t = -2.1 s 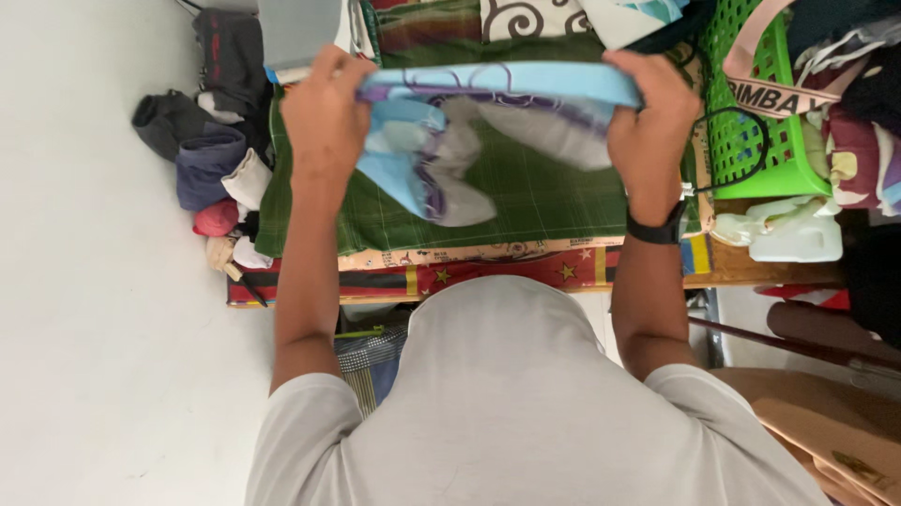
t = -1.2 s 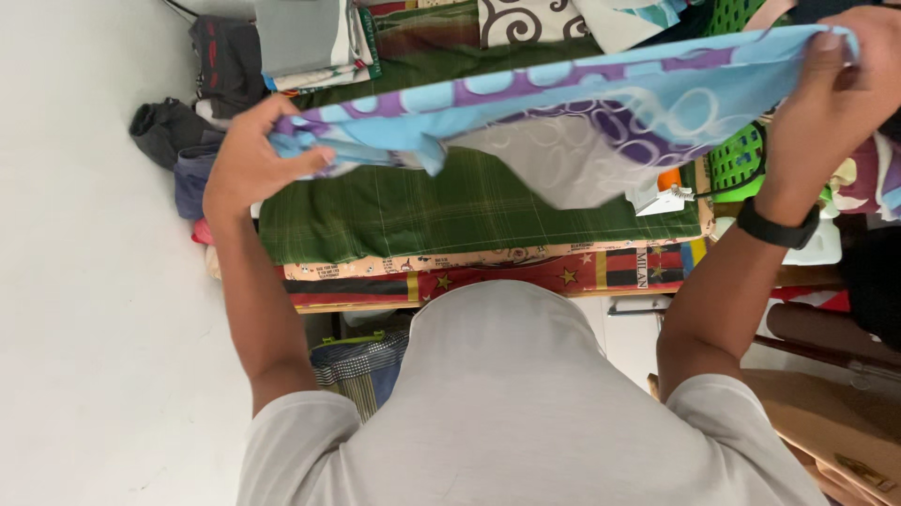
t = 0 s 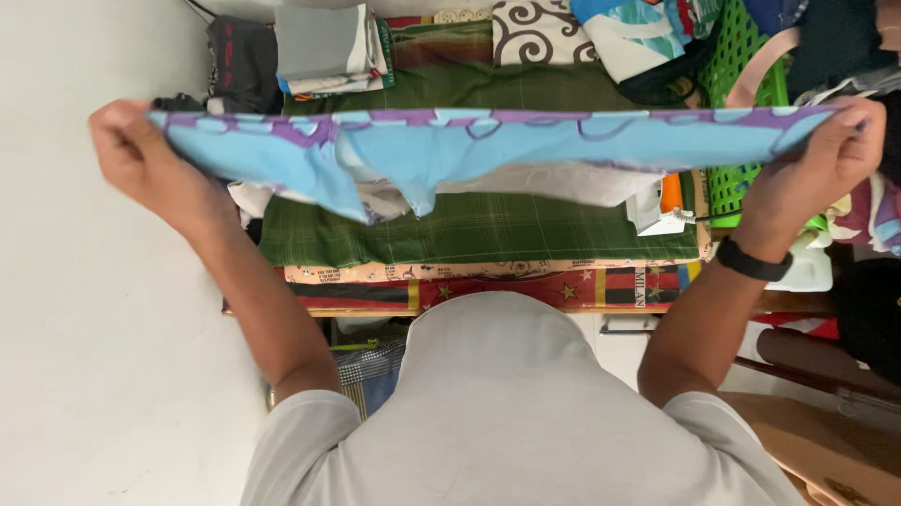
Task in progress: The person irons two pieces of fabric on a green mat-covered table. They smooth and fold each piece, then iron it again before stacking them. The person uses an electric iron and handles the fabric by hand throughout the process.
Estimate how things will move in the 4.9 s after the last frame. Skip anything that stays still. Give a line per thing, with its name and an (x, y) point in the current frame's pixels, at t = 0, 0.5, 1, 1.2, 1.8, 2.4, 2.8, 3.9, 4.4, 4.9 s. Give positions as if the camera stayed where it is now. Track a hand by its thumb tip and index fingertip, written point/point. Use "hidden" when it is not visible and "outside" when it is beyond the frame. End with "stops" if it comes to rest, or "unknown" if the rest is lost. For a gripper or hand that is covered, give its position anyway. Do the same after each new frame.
blue, purple and grey patterned fabric: (479, 157) (479, 161) (480, 59) (490, 73) (468, 125) (481, 136) (482, 138) (472, 130) stops
white electric iron with orange handle: (659, 197) (659, 197) (659, 197) (659, 197) (659, 197) (659, 197) (659, 197) (656, 89) (649, 50) (644, 50)
left hand: (124, 110)/(145, 119) (175, 71)/(195, 71) (106, 12)/(126, 24) (178, 87)/(189, 105) (325, 198)/(330, 205) (337, 214)/(336, 211) (345, 215)/(324, 211) (550, 200)/(542, 167) stops
right hand: (852, 110)/(821, 124) (778, 48)/(761, 69) (836, 38)/(818, 52) (787, 110)/(766, 120) (602, 204)/(604, 204) (625, 216)/(637, 214) (628, 225)/(642, 220) (611, 152)/(617, 167) (582, 101)/(596, 107) (584, 69)/(592, 81)

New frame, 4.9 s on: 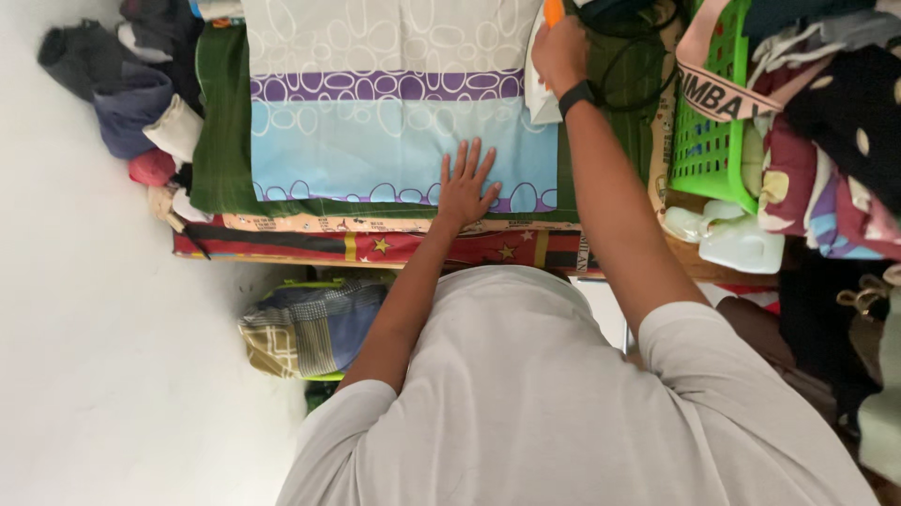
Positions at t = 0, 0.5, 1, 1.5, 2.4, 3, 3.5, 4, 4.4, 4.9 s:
white electric iron with orange handle: (548, 53) (555, 195) (534, 130) (520, 129) (511, 128) (510, 188) (503, 127) (489, 80) (493, 157) (476, 195)
left hand: (497, 184)/(492, 149) (476, 183)/(471, 150) (469, 189)/(465, 156) (466, 188)/(462, 154) (465, 186)/(460, 152) (458, 173)/(449, 138) (456, 171)/(449, 137) (453, 174)/(446, 141) (441, 176)/(433, 142) (435, 179)/(429, 147)
right hand: (542, 24)/(551, 39) (549, 169)/(562, 178) (531, 100)/(547, 105) (521, 94)/(536, 104) (513, 99)/(531, 107) (510, 166)/(516, 186) (503, 102)/(508, 128) (490, 44)/(496, 68) (493, 119)/(501, 149) (475, 161)/(483, 188)

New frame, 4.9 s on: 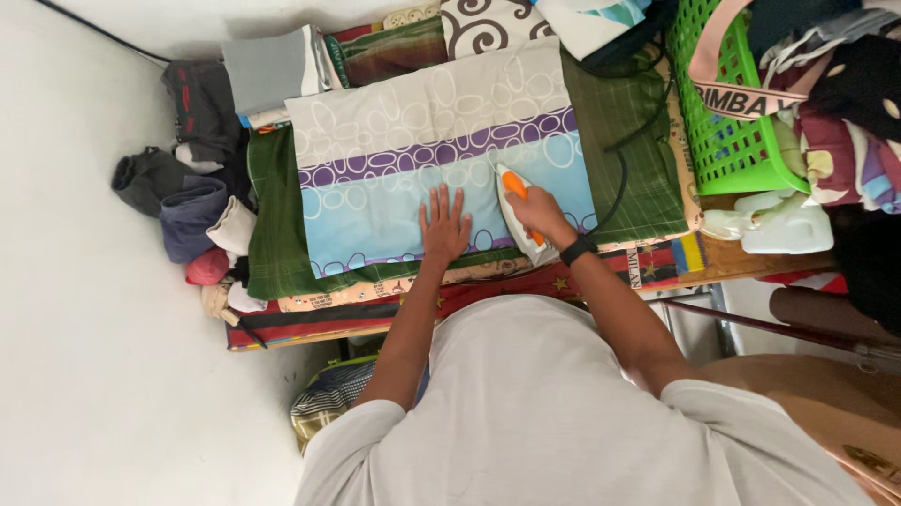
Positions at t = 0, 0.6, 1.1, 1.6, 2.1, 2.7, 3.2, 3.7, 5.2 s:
white electric iron with orange handle: (525, 212) (490, 133) (510, 162) (580, 154) (582, 180) (565, 130) (577, 176) (575, 183) (504, 209)
left hand: (468, 216)/(459, 188) (471, 219)/(460, 190) (472, 215)/(459, 187) (472, 213)/(461, 186) (532, 208)/(528, 178) (529, 210)/(525, 178) (519, 209)/(501, 176) (516, 211)/(502, 178) (454, 241)/(439, 210)
right hand: (509, 191)/(519, 214) (479, 105)/(485, 121) (497, 134)/(509, 156) (580, 118)/(584, 146) (574, 157)/(580, 177) (559, 99)/(565, 122) (568, 150)/(576, 176) (568, 155)/(581, 169) (492, 177)/(507, 199)

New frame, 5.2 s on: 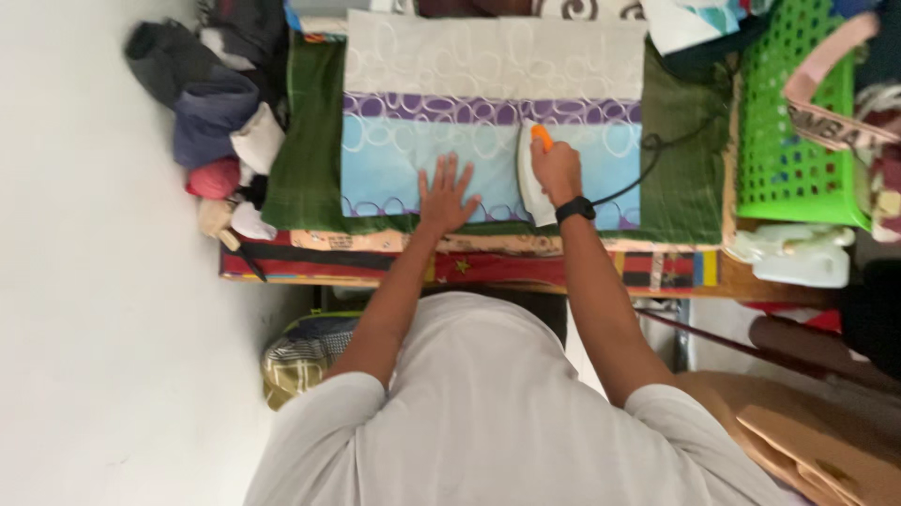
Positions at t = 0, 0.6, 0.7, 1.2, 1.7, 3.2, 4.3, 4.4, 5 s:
blue, purple and grey patterned fabric: (491, 119) (491, 119) (491, 119) (491, 119) (491, 119) (491, 119) (491, 104) (486, 107) (532, 128)
white electric iron with orange handle: (539, 171) (489, 81) (497, 75) (422, 130) (441, 65) (711, 120) (782, 143) stops
left hand: (478, 197)/(469, 163) (448, 185)/(443, 155) (417, 179)/(409, 151) (376, 170)/(364, 143) (370, 169)/(357, 144) (378, 171)/(364, 147) (351, 183)/(339, 177) (348, 180)/(337, 167) (333, 132)/(313, 97)
right hand: (536, 136)/(543, 163) (530, 123)/(537, 154) (525, 130)/(534, 160) (424, 167)/(444, 168) (446, 82)/(463, 94) (690, 114)/(720, 131) (599, 204)/(619, 193) (604, 203)/(616, 192) (778, 117)/(795, 106)

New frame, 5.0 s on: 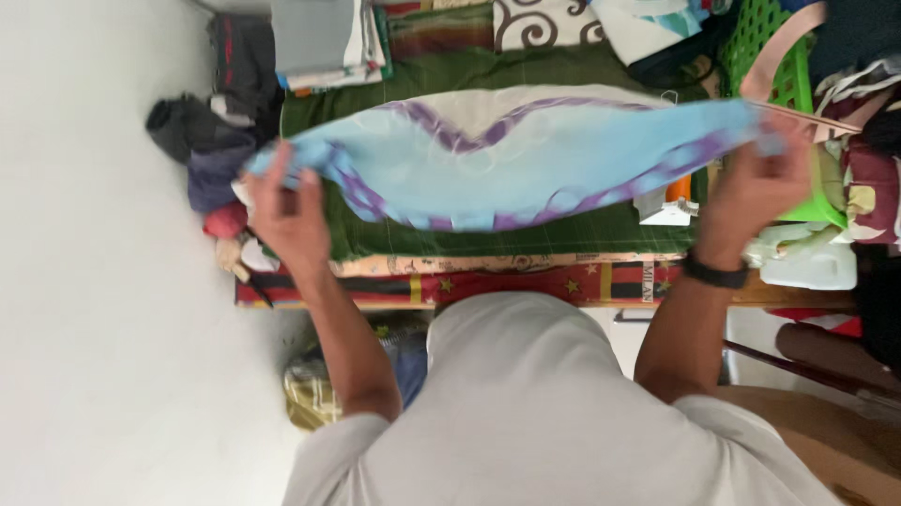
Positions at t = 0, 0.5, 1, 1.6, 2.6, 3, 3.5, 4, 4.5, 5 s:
blue, purple and grey patterned fabric: (500, 155) (532, 160) (533, 194) (514, 185) (501, 229) (507, 222) (508, 221) (515, 218) (520, 226) (547, 213)
left hand: (307, 173)/(285, 143) (281, 145)/(272, 123) (348, 147)/(349, 158) (303, 146)/(316, 143) (480, 199)/(485, 202) (509, 213)/(507, 194) (515, 218)/(510, 205) (516, 222)/(517, 205) (506, 203)/(523, 185) (529, 226)/(513, 217)
right hand: (746, 128)/(762, 117) (887, 131)/(868, 128) (737, 152)/(729, 159) (788, 123)/(776, 118) (535, 209)/(535, 199) (523, 217)/(522, 204) (528, 216)/(525, 206) (530, 219)/(528, 206) (545, 205)/(543, 199) (620, 156)/(616, 154)

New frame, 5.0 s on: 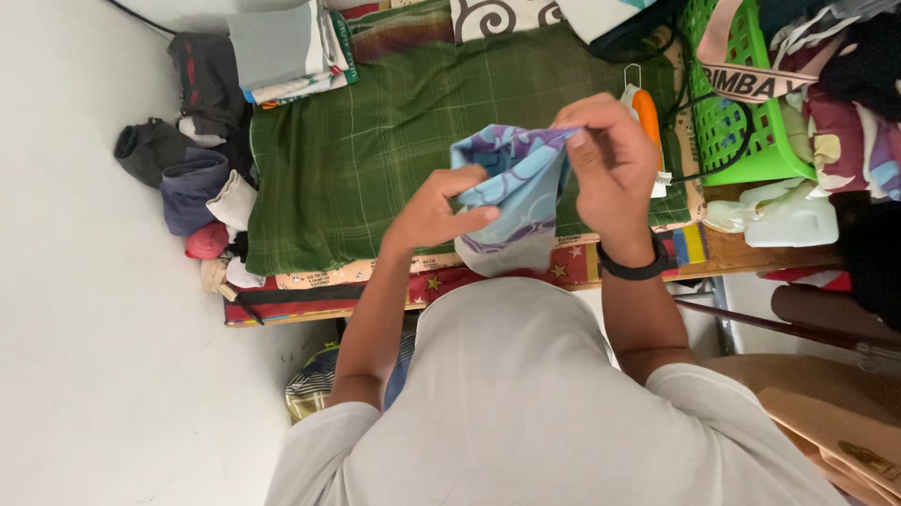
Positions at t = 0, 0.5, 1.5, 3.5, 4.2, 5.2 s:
blue, purple and grey patterned fabric: (510, 197) (529, 166) (513, 183) hidden (473, 123) (481, 139)
left hand: (495, 212)/(480, 205) (437, 180)/(425, 176) (377, 179)/(349, 186) unknown
right hand: (569, 132)/(566, 130) (683, 83)/(685, 79) (656, 81)/(650, 85) unknown

